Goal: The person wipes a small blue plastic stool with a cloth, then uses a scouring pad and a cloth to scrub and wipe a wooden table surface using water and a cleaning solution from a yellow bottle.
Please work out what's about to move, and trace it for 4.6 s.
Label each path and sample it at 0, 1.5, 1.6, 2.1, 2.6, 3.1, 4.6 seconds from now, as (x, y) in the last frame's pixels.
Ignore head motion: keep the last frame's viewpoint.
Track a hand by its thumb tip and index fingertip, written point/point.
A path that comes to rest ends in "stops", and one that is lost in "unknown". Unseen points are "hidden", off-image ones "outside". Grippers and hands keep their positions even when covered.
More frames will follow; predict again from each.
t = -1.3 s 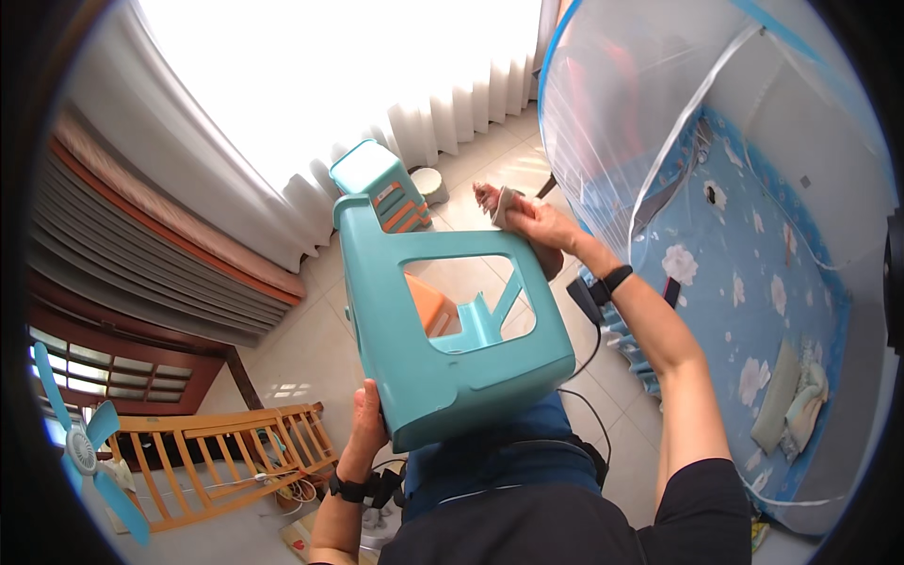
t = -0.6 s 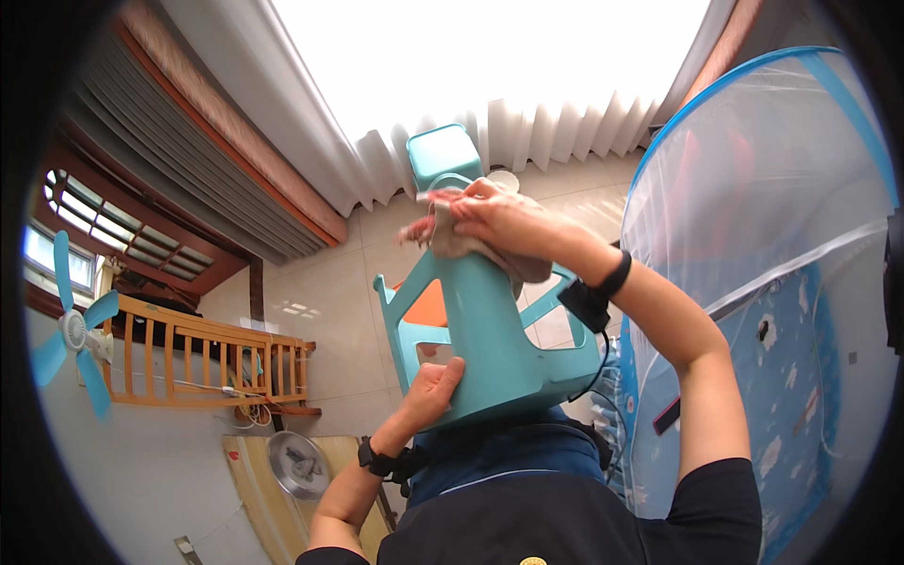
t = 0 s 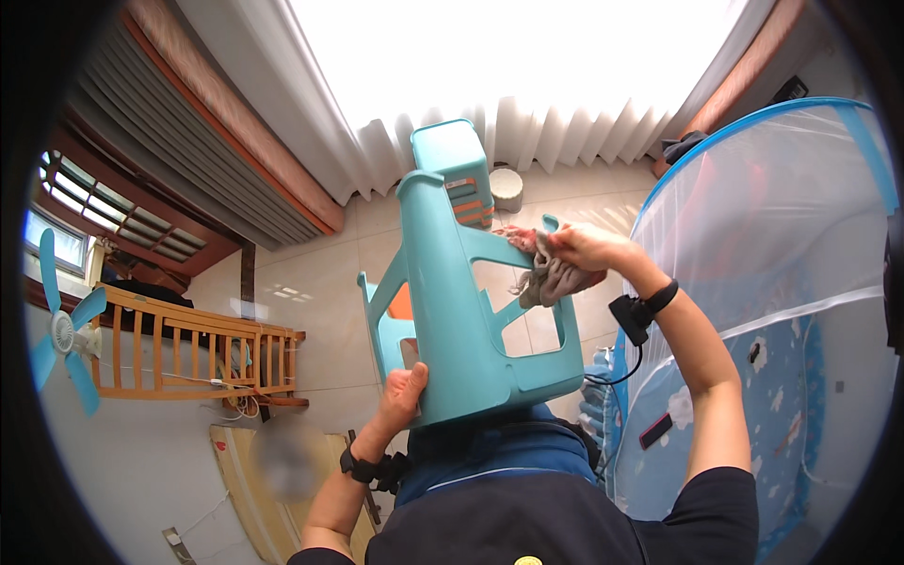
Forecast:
teal plastic stool: (466, 318) (352, 288) (352, 287) (344, 268) (338, 261) (364, 279) (349, 294)
gray and pink cloth: (548, 268) (429, 262) (382, 261) (433, 322) (418, 282) (454, 277) (507, 262)
left hand: (420, 364)/(428, 400) (280, 322)/(296, 295) (285, 315)/(302, 291) (283, 316)/(297, 294) (274, 320)/(289, 306) (296, 338)/(304, 315) (284, 371)/(292, 357)
right hand: (553, 252)/(553, 250) (433, 259)/(425, 245) (396, 286)/(386, 262) (441, 364)/(430, 363) (421, 293)/(407, 269) (458, 262)/(454, 254) (499, 243)/(497, 237)

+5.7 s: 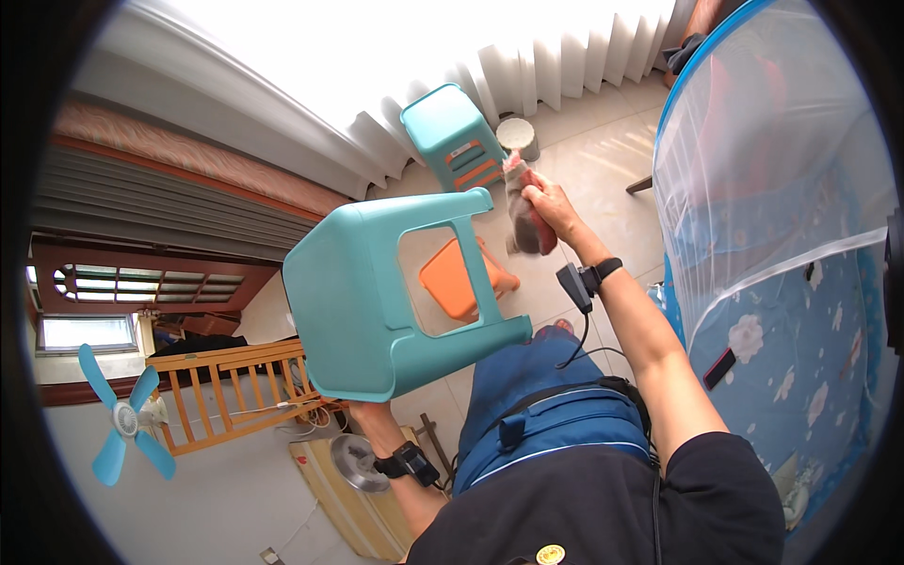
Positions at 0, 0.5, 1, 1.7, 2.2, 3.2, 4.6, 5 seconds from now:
teal plastic stool: (393, 294) (390, 301) (401, 312) (390, 305) (400, 306) (393, 304) (414, 317) (413, 314)
gray and pink cloth: (525, 212) (508, 266) (510, 220) (469, 232) (428, 274) (476, 312) (497, 241) (434, 208)
left hand: (349, 371)/(355, 357) (344, 383)/(353, 367) (347, 382)/(363, 359) (336, 364)/(351, 342) (370, 313)/(387, 292) (359, 312)/(400, 277) (370, 326)/(399, 304) (404, 339)/(441, 341)
right hand: (526, 193)/(515, 186) (504, 237)/(499, 240) (501, 209)/(492, 212) (476, 225)/(443, 211) (462, 304)/(437, 293) (466, 307)/(451, 296) (480, 203)/(465, 188) (458, 213)/(428, 197)

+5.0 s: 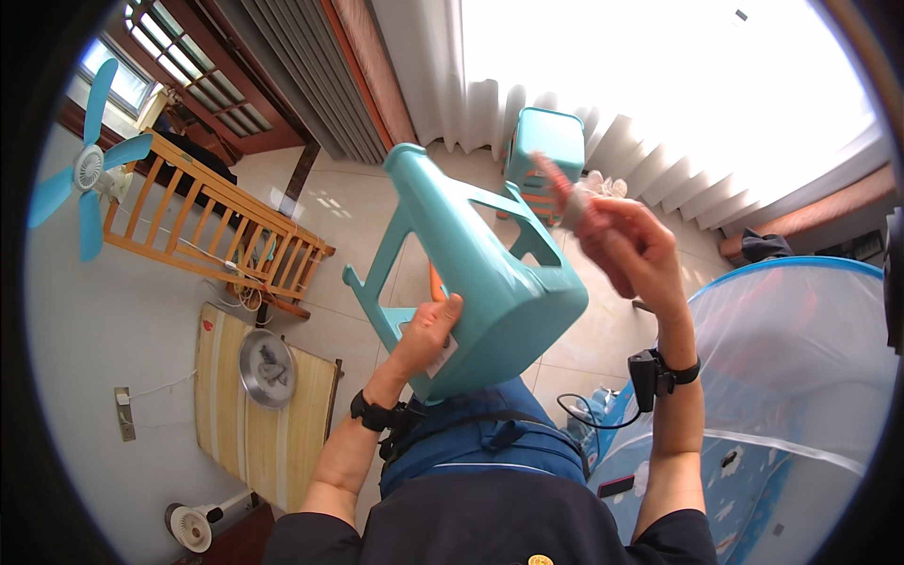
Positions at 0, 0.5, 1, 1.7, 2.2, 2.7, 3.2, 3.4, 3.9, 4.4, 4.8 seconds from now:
teal plastic stool: (473, 282) (507, 315) (505, 323) (495, 307) (521, 279) (510, 292) (491, 309) (487, 302) (487, 294) (475, 297) (472, 285)
gray and pink cloth: (586, 223) (532, 214) (522, 238) (628, 282) (577, 327) (554, 350) (518, 264) (572, 248) (639, 171) (564, 260) (604, 324)
left hand: (454, 298)/(475, 321) (520, 366)/(499, 383) (547, 386)/(522, 394) (520, 372)/(508, 386) (497, 344)/(483, 350) (424, 250)/(451, 261) (383, 259)/(413, 250) (372, 264)/(398, 251) (355, 265)/(381, 243) (344, 269)/(374, 261) (310, 273)/(346, 269)
right hand: (600, 242)/(589, 212) (523, 204)/(512, 190) (445, 289)/(427, 280) (622, 251)/(614, 245) (551, 304)/(539, 282) (506, 348)/(526, 322) (528, 269)/(528, 239) (589, 232)/(591, 220) (656, 154)/(646, 146) (558, 278)/(566, 246) (616, 287)/(601, 276)

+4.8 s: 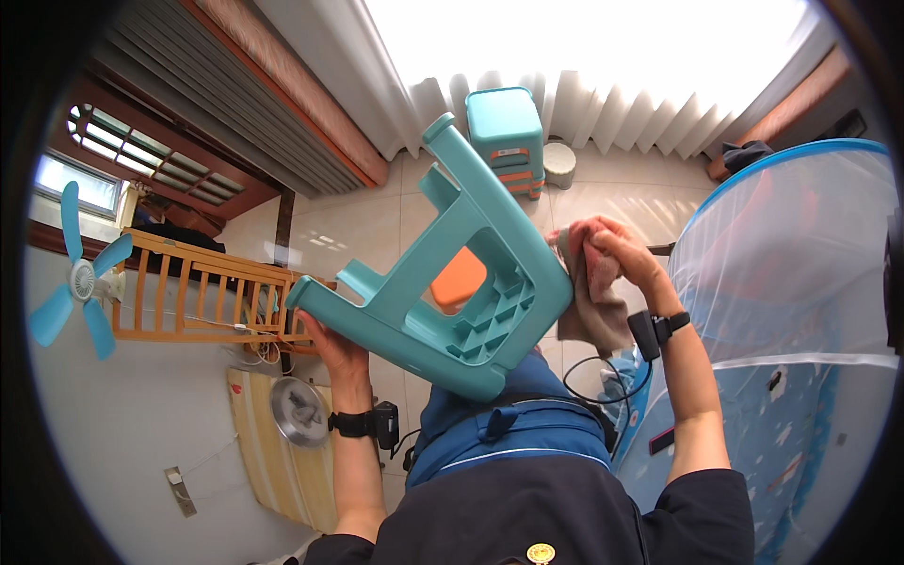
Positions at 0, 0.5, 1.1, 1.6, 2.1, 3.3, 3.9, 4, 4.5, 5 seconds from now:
teal plastic stool: (445, 282) (469, 292) (462, 275) (464, 305) (473, 299) (436, 191) (459, 198) (475, 189) (527, 139) (519, 130)
gray and pink cloth: (590, 282) (569, 301) (528, 322) (480, 262) (576, 195) (517, 213) (565, 192) (576, 188) (591, 107) (525, 64)
left hand: (294, 315)/(325, 302) (333, 277)/(364, 278) (407, 276)/(445, 267) (391, 302)/(426, 295) (385, 295)/(416, 289) (363, 228)/(370, 220) (410, 242)/(416, 227) (418, 229)/(427, 216) (483, 170)/(495, 163) (534, 157)/(549, 148)
right hand: (590, 242)/(574, 235) (551, 274)/(528, 270) (512, 281)/(499, 258) (492, 280)/(467, 254) (606, 143)/(595, 118) (509, 206)/(518, 178) (559, 151)/(537, 171) (571, 145)/(546, 164) (570, 90)/(563, 94) (513, 72)/(509, 76)

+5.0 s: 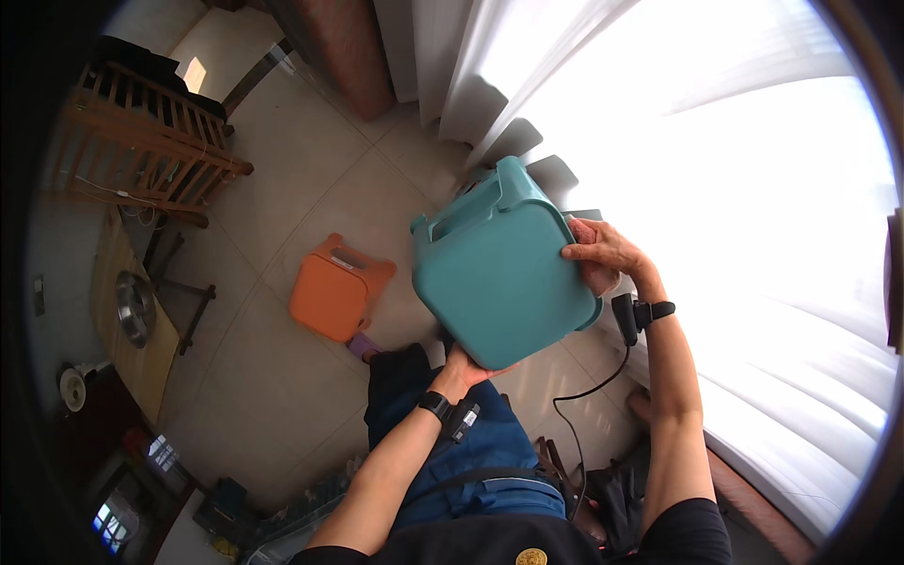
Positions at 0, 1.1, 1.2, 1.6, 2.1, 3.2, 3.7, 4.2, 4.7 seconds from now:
teal plastic stool: (504, 271) (518, 228) stops
gray and pink cloth: (593, 257) (440, 327) (420, 327) (413, 322) (296, 278) (175, 387) (158, 391) (151, 398) (174, 453)
left hand: (474, 324)/(500, 328) (337, 328)/(356, 322) (325, 333)/(342, 327) (308, 354)/(320, 343) (256, 419)/(254, 405) (267, 479)/(259, 471) (215, 472)/(211, 461) (169, 400)/(169, 392) (154, 399)/(154, 393)
right hand: (565, 255)/(563, 234) (425, 317)/(428, 308) (405, 318)/(410, 308) (394, 313)/(402, 299) (273, 268)/(281, 254) (158, 383)/(165, 375) (140, 385)/(149, 375) (134, 387)/(143, 377) (155, 440)/(164, 434)

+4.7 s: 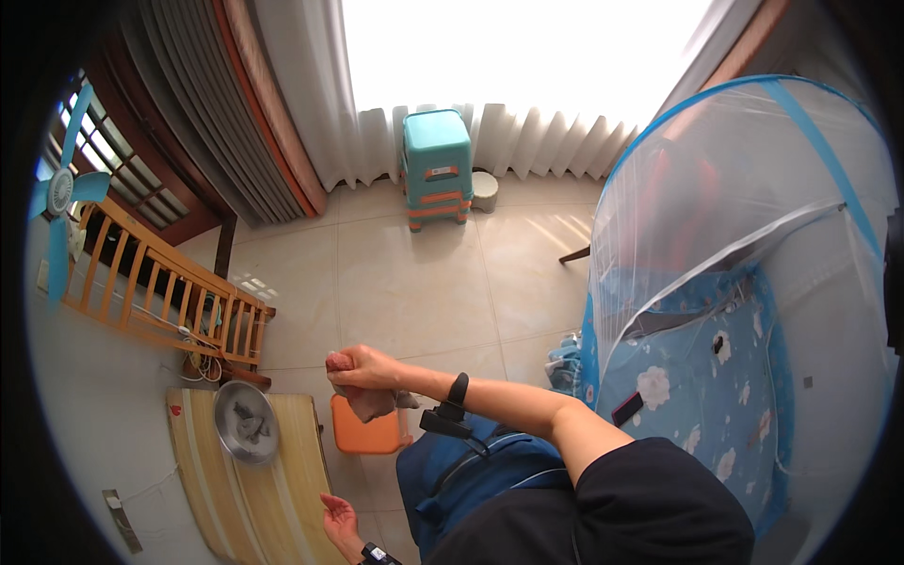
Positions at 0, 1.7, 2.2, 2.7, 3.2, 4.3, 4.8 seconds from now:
gray and pink cloth: (363, 393) (296, 547) (296, 533) (312, 524) (316, 527) (316, 524) (304, 531)
dark gray scouring pad: (260, 428) (260, 428) hidden hidden hidden (250, 403) (280, 487)
left hand: (324, 508)/(318, 496) (323, 560)/(325, 547) (303, 553)/(301, 557) (292, 525)/(300, 517) (295, 527)/(303, 522) (293, 522)/(299, 524) (307, 508)/(292, 516)
right hand: (330, 379)/(339, 378) (280, 543)/(283, 534) (298, 505)/(286, 495) (256, 428)/(251, 422) (264, 432)/(252, 424) (260, 411)/(254, 403) (289, 481)/(272, 479)

